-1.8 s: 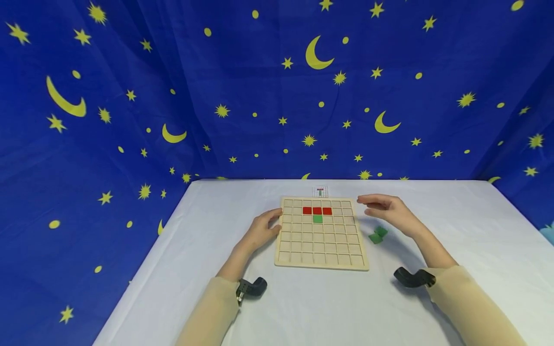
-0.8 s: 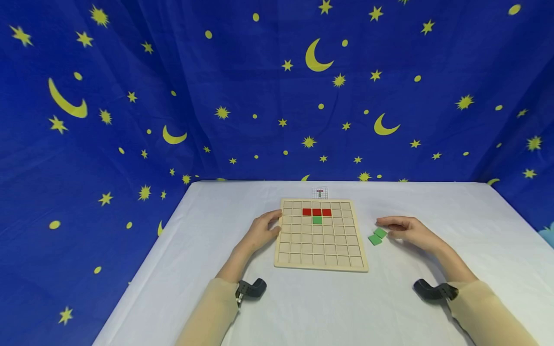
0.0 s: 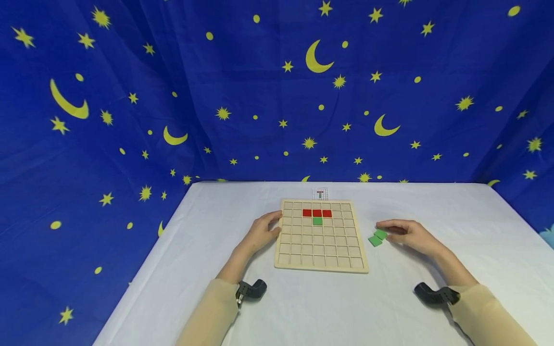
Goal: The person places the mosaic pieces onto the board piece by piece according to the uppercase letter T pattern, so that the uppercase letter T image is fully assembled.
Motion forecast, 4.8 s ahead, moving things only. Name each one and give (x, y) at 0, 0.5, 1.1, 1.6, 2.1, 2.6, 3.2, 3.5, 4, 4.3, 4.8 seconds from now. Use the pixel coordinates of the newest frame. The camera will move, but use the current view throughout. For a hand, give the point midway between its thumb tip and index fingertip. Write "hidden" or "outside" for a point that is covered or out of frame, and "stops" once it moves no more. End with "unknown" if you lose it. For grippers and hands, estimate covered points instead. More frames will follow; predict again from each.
green square mosaic tile: (380, 235) (379, 233) (379, 233) (383, 213) (360, 210) (335, 213) (323, 215) (321, 218) (319, 225) (319, 227) (318, 230)
right hand: (379, 232) (378, 231) (379, 230) (384, 212) (362, 208) (336, 211) (323, 215) (322, 218) (319, 226) stops

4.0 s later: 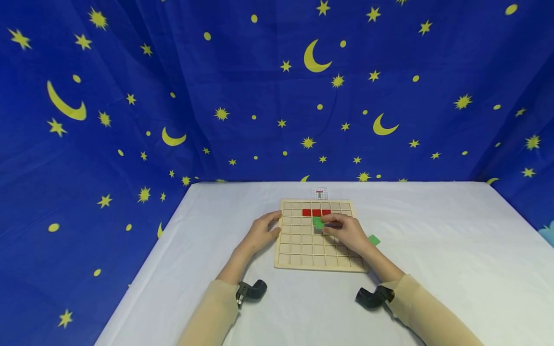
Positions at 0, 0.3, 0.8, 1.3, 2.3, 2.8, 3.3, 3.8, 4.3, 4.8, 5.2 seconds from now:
right hand: (319, 226) (318, 227) (317, 228) (316, 229) (319, 220) (351, 219) (376, 222) (377, 229) (371, 238) (373, 239) (375, 236)

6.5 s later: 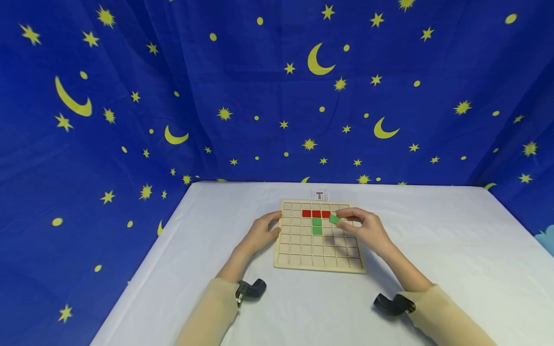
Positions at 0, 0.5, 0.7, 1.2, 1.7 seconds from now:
green square mosaic tile: (334, 219) (322, 222) (321, 225) (319, 235) (318, 237)
right hand: (334, 219) (323, 222) (322, 226) (318, 235) (317, 238)

